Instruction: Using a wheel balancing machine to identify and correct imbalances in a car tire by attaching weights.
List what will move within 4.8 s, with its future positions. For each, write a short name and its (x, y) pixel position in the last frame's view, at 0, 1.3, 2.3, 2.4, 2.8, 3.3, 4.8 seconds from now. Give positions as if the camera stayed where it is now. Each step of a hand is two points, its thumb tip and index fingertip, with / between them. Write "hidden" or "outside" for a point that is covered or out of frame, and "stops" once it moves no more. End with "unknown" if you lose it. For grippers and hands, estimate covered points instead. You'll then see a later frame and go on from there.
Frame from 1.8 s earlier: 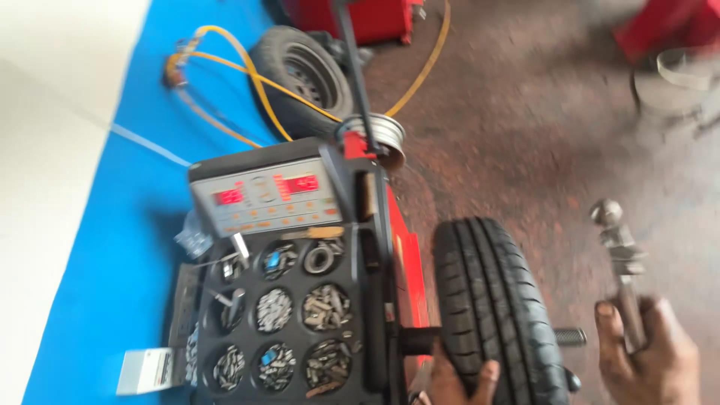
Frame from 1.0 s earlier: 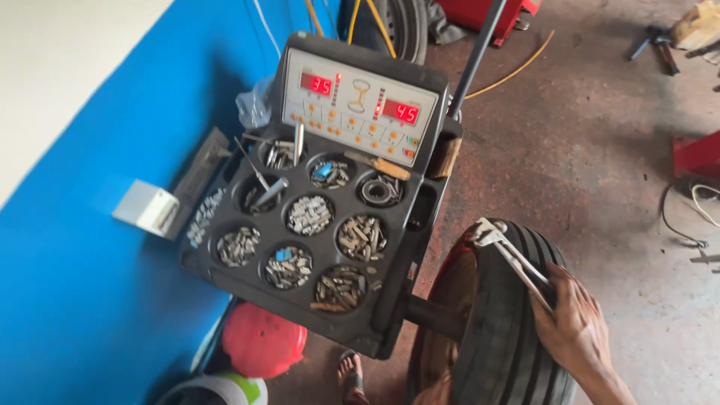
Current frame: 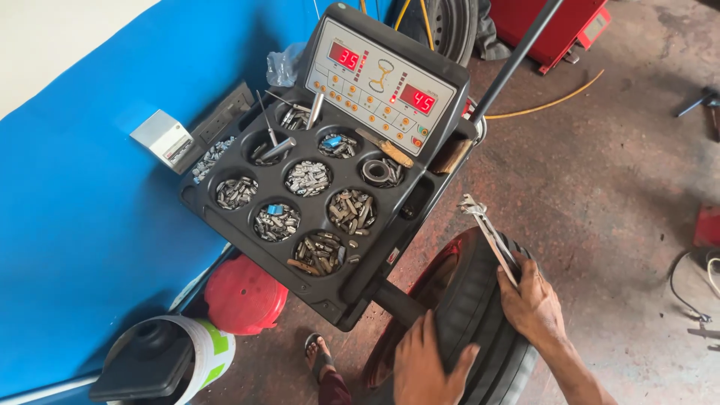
black car tire on steel rim: (459, 321) (456, 311) (452, 293) stops
metal wheel weight pliers: (492, 239) (499, 232) (507, 223) (508, 223) (505, 221) (509, 218) (501, 229)
long clip-on wheel weight: hidden hidden (304, 229) (302, 229) (297, 252) (307, 243) (411, 292)
left hand: (474, 352)/(422, 313) (436, 326)/(409, 300) (306, 233)/(297, 232) (303, 234)/(295, 233) (295, 256)/(290, 254) (308, 246)/(300, 243) (404, 293)/(410, 291)
right hand: (502, 271)/(519, 254) (503, 264)/(518, 246) (512, 249)/(527, 231) (513, 249)/(527, 231) (510, 245)/(522, 227) (514, 244)/(526, 226) (507, 251)/(518, 231)

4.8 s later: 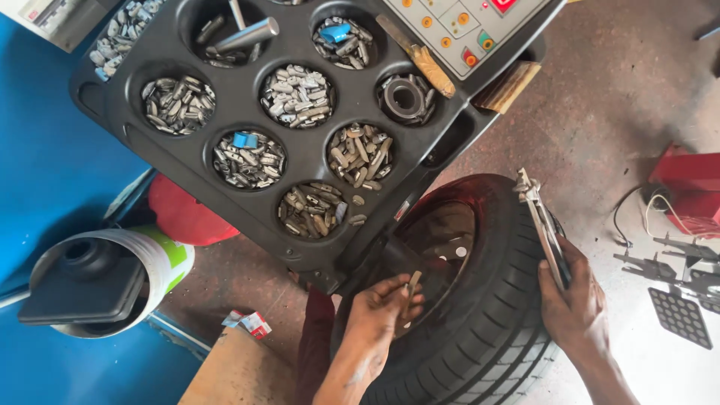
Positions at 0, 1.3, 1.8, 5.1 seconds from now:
metal wheel weight pliers: (543, 231) (457, 205) (459, 230) hidden
long clip-on wheel weight: (413, 285) (454, 258) (453, 255) hidden
left hand: (405, 287)/(409, 279) (448, 269)/(447, 267) (448, 266)/(446, 267) outside
right hand: (545, 263)/(564, 239) (507, 216)/(478, 195) (484, 222)/(460, 216) unknown

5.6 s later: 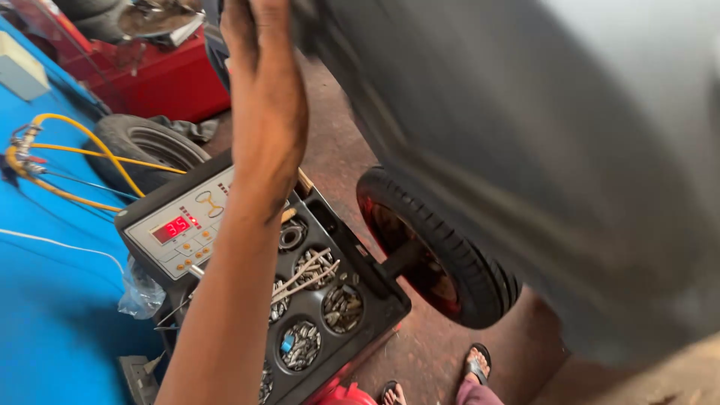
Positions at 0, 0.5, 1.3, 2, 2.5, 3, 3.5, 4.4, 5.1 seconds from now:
dark gray balancer safety hood: (540, 158) (543, 204) (521, 227) (519, 161) stops
left hand: (274, 7)/outside (473, 174)/(459, 94) (465, 186)/(472, 139) (461, 179)/(464, 139) (446, 167)/(454, 133) (438, 171)/(447, 142) (442, 176)/(445, 142) (444, 182)/(435, 140) (448, 188)/(436, 143)

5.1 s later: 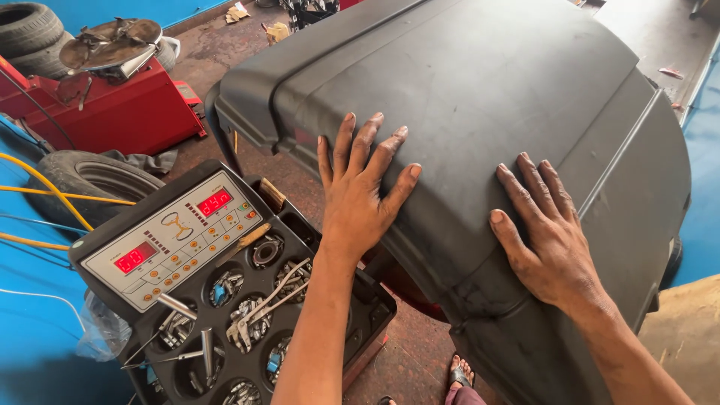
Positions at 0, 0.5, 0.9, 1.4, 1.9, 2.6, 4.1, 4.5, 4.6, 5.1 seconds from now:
black car tire on steel rim: (407, 286) (407, 286) (407, 286) (407, 286) (407, 286) (407, 286) (450, 233) (454, 208) (447, 211) (450, 201)
dark gray balancer safety hood: (478, 163) (478, 163) (478, 163) (478, 163) (478, 163) (450, 162) hidden outside stops
left hand: (419, 173)/(403, 135) (413, 174)/(402, 139) (422, 182)/(401, 139) (417, 176)/(397, 138) (415, 174)/(396, 136) (503, 277)/(432, 219) (424, 166)/(380, 159) (483, 189)/(436, 177) (485, 202)/(439, 189) (473, 185)/(437, 180)

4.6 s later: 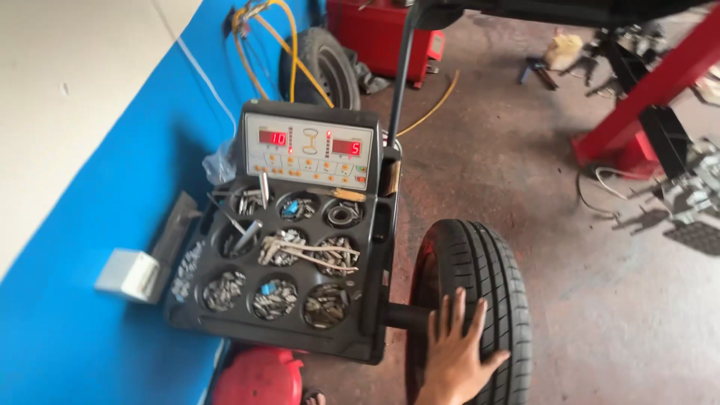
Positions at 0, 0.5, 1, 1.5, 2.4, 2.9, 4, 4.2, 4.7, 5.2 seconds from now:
black car tire on steel rim: (470, 321) (476, 316) (471, 313) (469, 312) (464, 313) (465, 308) (457, 273) stops
metal wheel weight pliers: (306, 252) (306, 252) (306, 252) (306, 252) (306, 252) (306, 252) (378, 212) (423, 197) (431, 214) (417, 221)
small clip-on wheel weight: hidden hidden hidden hidden hidden hidden (335, 257) (390, 263) (424, 258) (427, 258)
left hand: (511, 354)/(484, 296) (514, 329)/(490, 287) (492, 286)/(475, 256) (487, 287)/(467, 256) (480, 302)/(456, 269) (476, 302)/(451, 268) (355, 280)/(353, 273) (399, 270)/(396, 263) (433, 266)/(432, 267) (438, 267)/(437, 267)

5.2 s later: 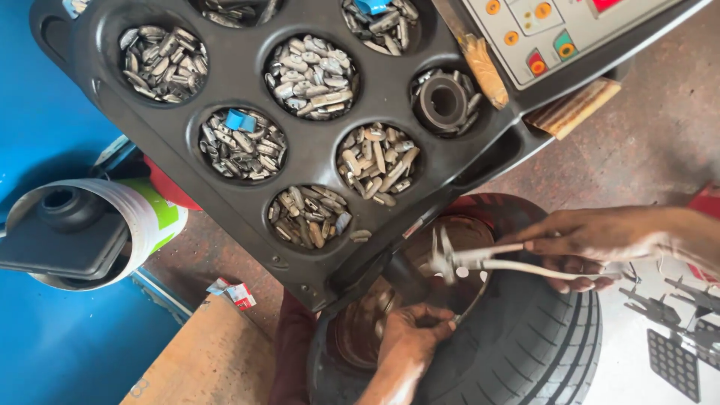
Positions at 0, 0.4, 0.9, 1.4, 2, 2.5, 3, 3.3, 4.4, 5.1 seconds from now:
black car tire on steel rim: (456, 315) (456, 315) (456, 315) (456, 315) (456, 315) (456, 315) (452, 314) (440, 363) (421, 385) (423, 385)
metal wheel weight pliers: (501, 259) (482, 258) (472, 246) (480, 266) (458, 258) (473, 283) (447, 286) (534, 379) outside outside
left hand: (453, 326)/(450, 320) (452, 322)/(424, 314) (443, 321)/(415, 313) (405, 307)/(404, 308) (402, 304)/(408, 304) (402, 305)/(410, 304) (419, 364)/(413, 335) outside/(439, 361) outside outside/(474, 383)
right hand: (533, 250)/(506, 251) (499, 230)/(480, 244) (489, 228)/(473, 241) (498, 253)/(484, 270) (509, 266)/(472, 262) (517, 306)/(482, 288) (470, 366)/(517, 328) outside outside outside

